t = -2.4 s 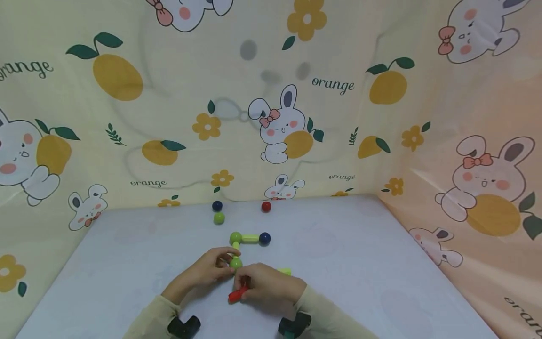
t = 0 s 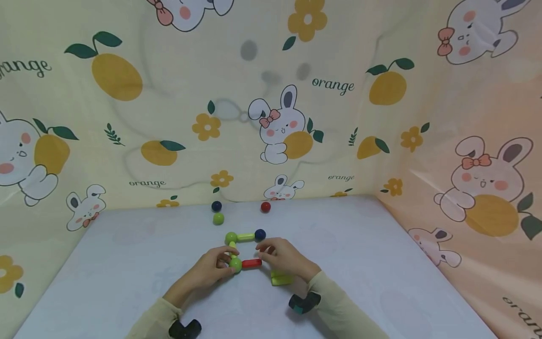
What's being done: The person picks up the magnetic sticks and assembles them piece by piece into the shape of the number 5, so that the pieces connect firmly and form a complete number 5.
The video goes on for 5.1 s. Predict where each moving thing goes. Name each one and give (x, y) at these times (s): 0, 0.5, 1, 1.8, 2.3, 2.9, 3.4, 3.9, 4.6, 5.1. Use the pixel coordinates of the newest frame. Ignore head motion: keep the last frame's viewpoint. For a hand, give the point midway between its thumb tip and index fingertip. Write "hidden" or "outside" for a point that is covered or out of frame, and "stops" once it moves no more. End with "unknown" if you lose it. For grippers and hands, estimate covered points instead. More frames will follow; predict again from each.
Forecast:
red magnetic ball: (265, 206) (265, 206) (265, 206) (265, 206) (265, 206) (266, 208) (271, 216) (273, 222) (272, 239) (270, 252)
right hand: (262, 253) (269, 244) (271, 233) (272, 213) (271, 205) (268, 209) (274, 217) (276, 223) (277, 240) (275, 253)

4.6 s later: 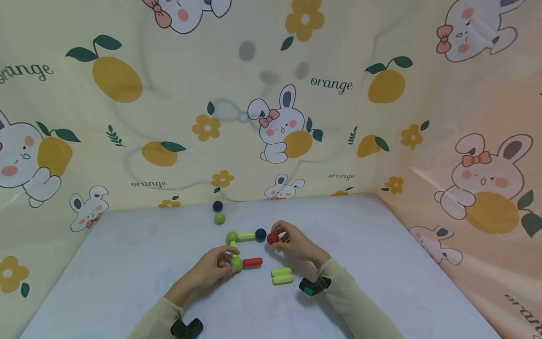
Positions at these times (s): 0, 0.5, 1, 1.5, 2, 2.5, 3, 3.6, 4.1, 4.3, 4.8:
red magnetic ball: (273, 238) (271, 251) (269, 257) (269, 259) (268, 259) stops
right hand: (277, 239) (275, 252) (273, 257) (272, 259) (272, 259) (270, 260) (269, 258) (275, 256) (284, 266) (284, 268) (287, 273)

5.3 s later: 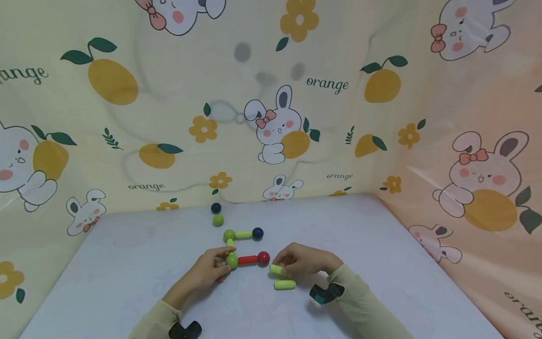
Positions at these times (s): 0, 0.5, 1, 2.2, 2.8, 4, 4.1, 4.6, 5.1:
lime green magnetic stick: (278, 270) (268, 273) stops
right hand: (282, 270) (271, 272) (273, 274) (271, 274) (272, 272) (270, 252) stops

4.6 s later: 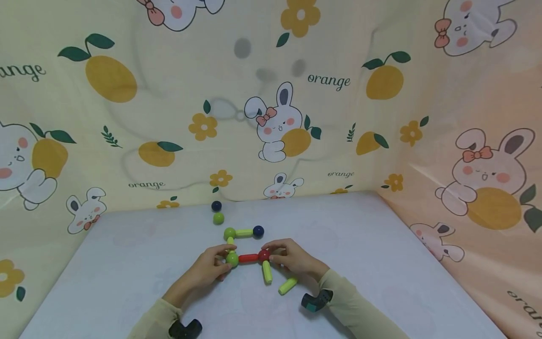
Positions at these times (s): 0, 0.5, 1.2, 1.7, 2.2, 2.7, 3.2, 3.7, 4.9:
green magnetic ball: (218, 218) (218, 218) (218, 218) (218, 218) (218, 218) (218, 218) (217, 222) (212, 222) (226, 238)
left hand: (239, 257) (239, 257) (231, 245) (221, 229) (222, 223) (223, 215) (224, 220) (219, 220) (233, 236)

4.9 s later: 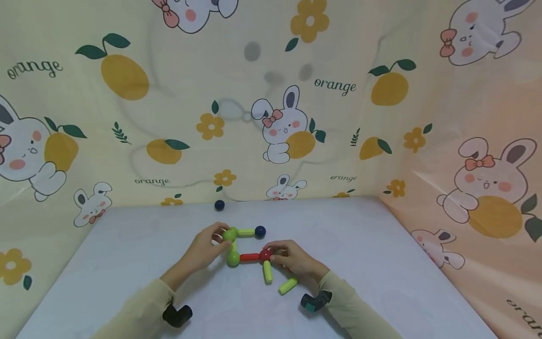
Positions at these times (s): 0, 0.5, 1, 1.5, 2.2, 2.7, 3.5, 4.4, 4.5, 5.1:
green magnetic ball: (229, 236) (245, 257) (260, 279) (267, 287) stops
left hand: (236, 235) (253, 258) (267, 281) (273, 289) (272, 288) (268, 278) (253, 257) (241, 255) stops

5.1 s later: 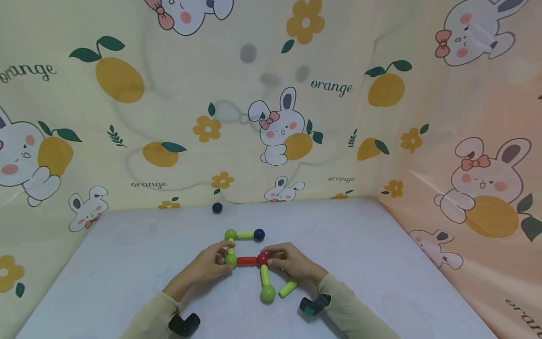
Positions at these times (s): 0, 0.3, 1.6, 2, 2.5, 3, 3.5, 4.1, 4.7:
green magnetic ball: (268, 294) (268, 294) (274, 292) (274, 291) (276, 288) (275, 285) stops
lime green magnetic stick: (288, 289) (288, 289) (289, 286) (289, 282) (290, 279) (291, 275) (286, 264) (265, 274) (257, 286)
right hand: (268, 257) (268, 258) (284, 278) (286, 287) (287, 285) (286, 272) (284, 262) (266, 272) (259, 287)

